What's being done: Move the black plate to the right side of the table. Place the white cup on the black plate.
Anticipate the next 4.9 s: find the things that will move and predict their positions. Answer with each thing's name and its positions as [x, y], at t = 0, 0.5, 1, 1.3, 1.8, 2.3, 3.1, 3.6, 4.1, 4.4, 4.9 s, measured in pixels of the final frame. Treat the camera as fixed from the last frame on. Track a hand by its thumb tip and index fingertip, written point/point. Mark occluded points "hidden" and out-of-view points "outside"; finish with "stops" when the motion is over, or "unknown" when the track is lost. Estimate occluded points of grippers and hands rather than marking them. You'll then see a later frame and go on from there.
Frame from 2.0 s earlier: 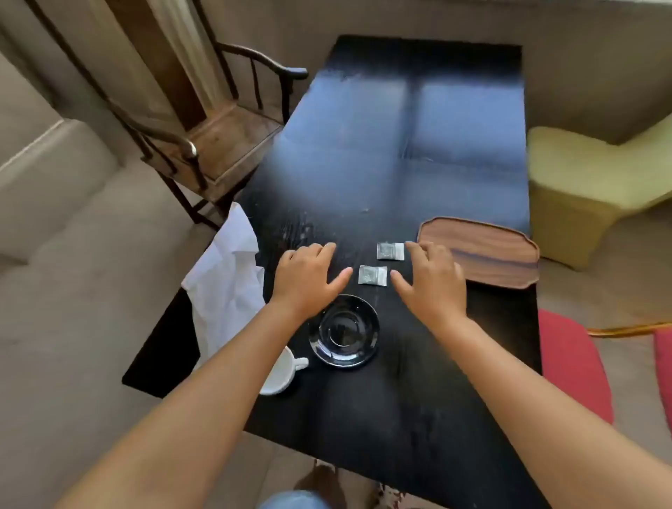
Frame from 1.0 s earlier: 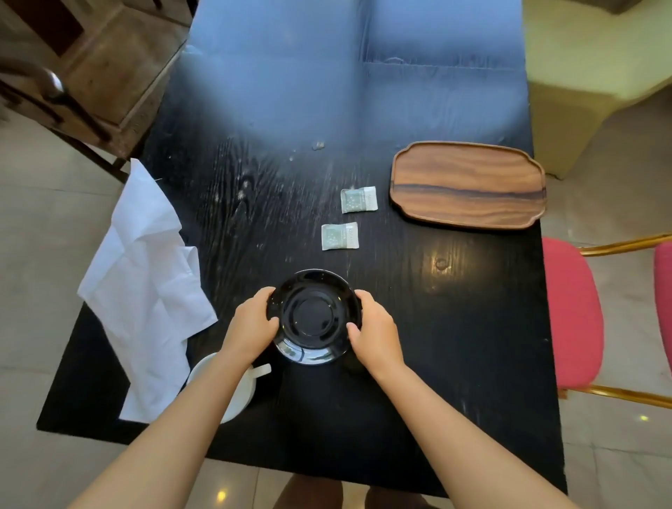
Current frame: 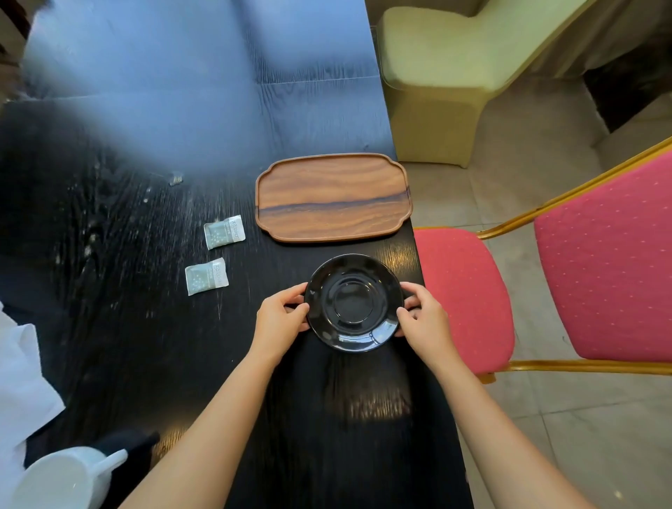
white cup: [63, 483] [63, 483] [63, 483] [63, 483] [63, 483] [66, 490] [292, 375] [363, 320] [359, 302] stops
left hand: [304, 306]/[311, 283] [305, 307]/[310, 284] [305, 304]/[298, 279] [243, 343]/[235, 320] outside [36, 508]/[43, 483] [273, 408]/[265, 390] [333, 324]/[340, 312] [332, 314]/[333, 303] [332, 313]/[323, 297] [329, 310]/[325, 288]
right hand: [401, 309]/[397, 284] [404, 309]/[398, 286] [401, 305]/[407, 280] [299, 329]/[303, 297] [85, 488]/[73, 436] [81, 480]/[77, 444] [309, 395]/[326, 367] [389, 317]/[378, 299] [381, 289]/[375, 282] [390, 290]/[389, 274] [386, 300]/[380, 283]

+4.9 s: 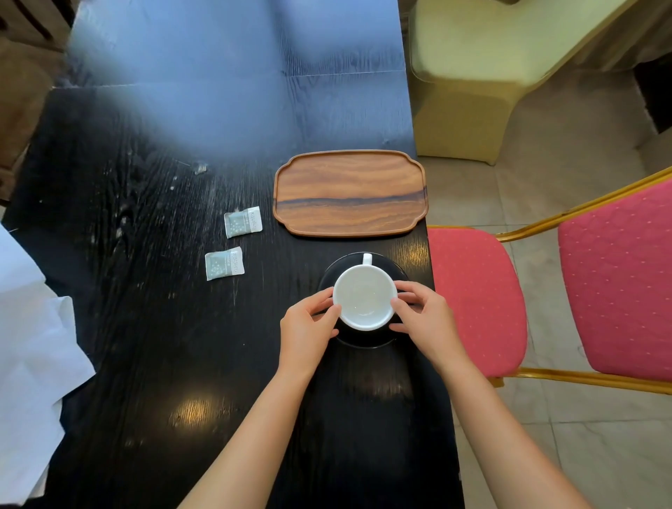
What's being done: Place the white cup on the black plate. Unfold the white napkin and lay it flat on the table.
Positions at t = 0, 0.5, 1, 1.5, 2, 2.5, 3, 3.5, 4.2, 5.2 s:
white napkin: [34, 362] [34, 362] [34, 362] [34, 362] [34, 362] [11, 335] outside outside outside [63, 322]
left hand: [336, 304]/[335, 283] [330, 300]/[324, 285] [197, 304]/[186, 288] outside [48, 458]/[33, 413] [23, 449]/[31, 413] outside outside outside outside
right hand: [393, 298]/[389, 282] [399, 290]/[399, 281] [232, 288]/[244, 262] [43, 395]/[37, 350] [89, 402]/[68, 379] [86, 387]/[55, 398] outside outside outside [134, 423]/[128, 421]

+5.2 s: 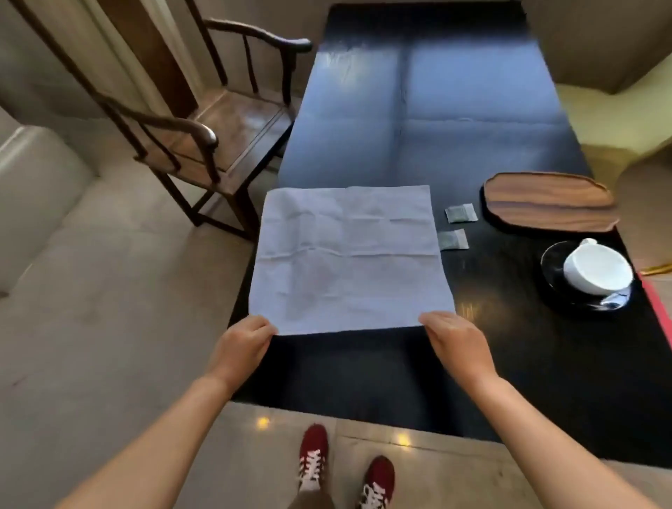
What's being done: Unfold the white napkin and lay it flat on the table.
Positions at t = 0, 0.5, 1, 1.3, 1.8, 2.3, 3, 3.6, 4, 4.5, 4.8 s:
white napkin: [350, 257] [339, 282] [343, 292] stops
left hand: [268, 337]/[272, 340] [242, 377]/[248, 375] [251, 386]/[252, 387] [324, 357]/[324, 322] [273, 340]/[265, 308] [327, 313]/[329, 282] [302, 250]/[292, 226] [314, 231]/[314, 208] [307, 231]/[308, 207] [294, 331]/[294, 309] [272, 407]/[281, 362]
right hand: [432, 330]/[427, 328] [420, 391]/[411, 380] [420, 398]/[416, 393] [354, 357]/[361, 323] [409, 352]/[431, 326] [370, 309]/[382, 281] [393, 267]/[410, 242] [391, 230]/[397, 209] [398, 231]/[407, 208] [388, 352]/[390, 328] [374, 415]/[381, 374]

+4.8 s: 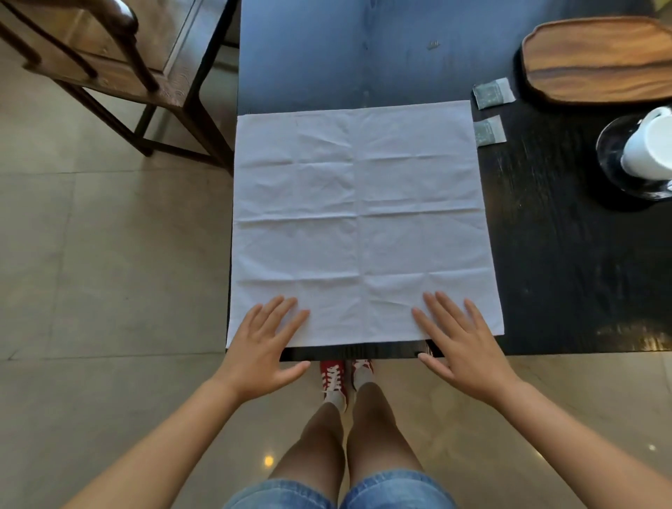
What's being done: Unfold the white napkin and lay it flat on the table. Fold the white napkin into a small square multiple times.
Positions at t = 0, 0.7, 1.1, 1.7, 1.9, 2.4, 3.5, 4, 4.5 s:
white napkin: [358, 219] [357, 232] [362, 234] [359, 206] [358, 207] [359, 200] [368, 248] stops
left hand: [306, 363]/[304, 312] [275, 343]/[275, 346] [266, 265]/[267, 269] [274, 148]/[276, 151] [278, 151]/[278, 154] [279, 137]/[279, 140] [358, 227]/[353, 201] [293, 226]/[283, 192] [293, 227]/[284, 191]
right hand: [419, 351]/[417, 307] [448, 346]/[446, 344] [452, 268]/[448, 272] [430, 149]/[432, 153] [428, 149]/[429, 153] [434, 137]/[431, 139] [381, 220]/[386, 193] [433, 216]/[446, 185] [394, 273]/[401, 235]

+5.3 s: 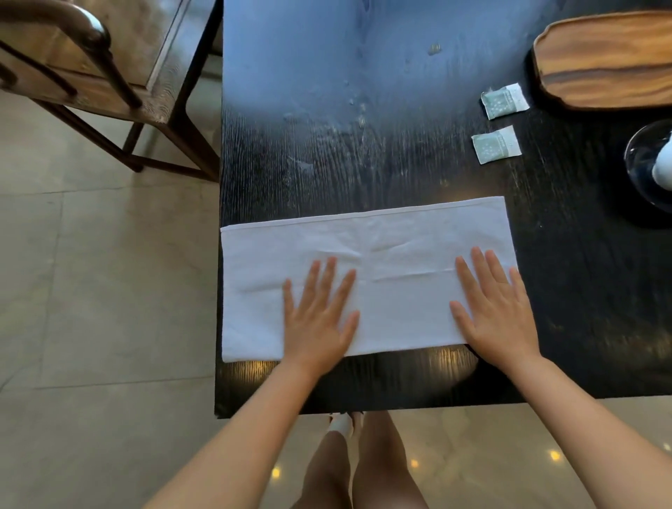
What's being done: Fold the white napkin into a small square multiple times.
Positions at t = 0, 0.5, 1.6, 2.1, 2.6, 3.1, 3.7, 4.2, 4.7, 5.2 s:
white napkin: [370, 279] [393, 306] [384, 305] [378, 308] [335, 302] [308, 310] [312, 310] [387, 321] stops
left hand: [352, 310]/[346, 268] [315, 344]/[300, 296] [418, 340]/[420, 292] [500, 246]/[487, 267] [315, 249]/[326, 243] [242, 279]/[249, 278] [243, 283]/[250, 282] [326, 291]/[325, 251] [327, 294]/[320, 254] [326, 294]/[319, 256]
right hand: [454, 301]/[463, 256] [470, 334]/[484, 293] [553, 343]/[549, 344] [494, 303]/[491, 307] [313, 313]/[315, 298] [242, 339]/[236, 323] [283, 347]/[284, 301] [357, 340]/[361, 299] [411, 282]/[425, 243] [401, 352]/[414, 307]

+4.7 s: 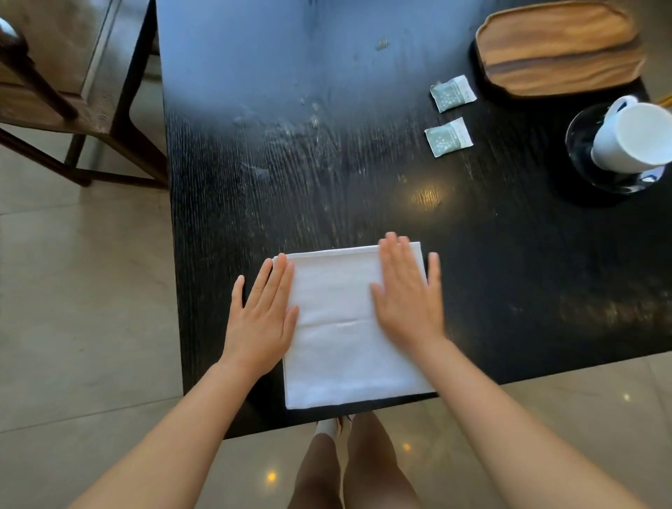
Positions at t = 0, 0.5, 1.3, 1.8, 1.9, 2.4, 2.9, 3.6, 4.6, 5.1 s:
white napkin: [355, 324] [355, 324] [355, 324] [354, 332] [355, 338] [359, 349] [355, 313] [354, 310] [349, 322] [361, 320]
left hand: [293, 303]/[283, 262] [292, 303]/[282, 264] [338, 373]/[335, 325] [313, 425]/[309, 349] [307, 424]/[308, 354] [292, 382]/[296, 363] [283, 342]/[283, 347] [352, 316]/[345, 277] [357, 314]/[343, 268] [366, 331]/[375, 283]
right hand: [377, 281]/[387, 241] [373, 352]/[382, 306] [417, 349]/[427, 304] [406, 406]/[400, 337] [419, 408]/[402, 348] [424, 375]/[418, 358] [427, 321]/[429, 332] [364, 313]/[365, 275] [388, 379]/[408, 335] [403, 391]/[388, 379]

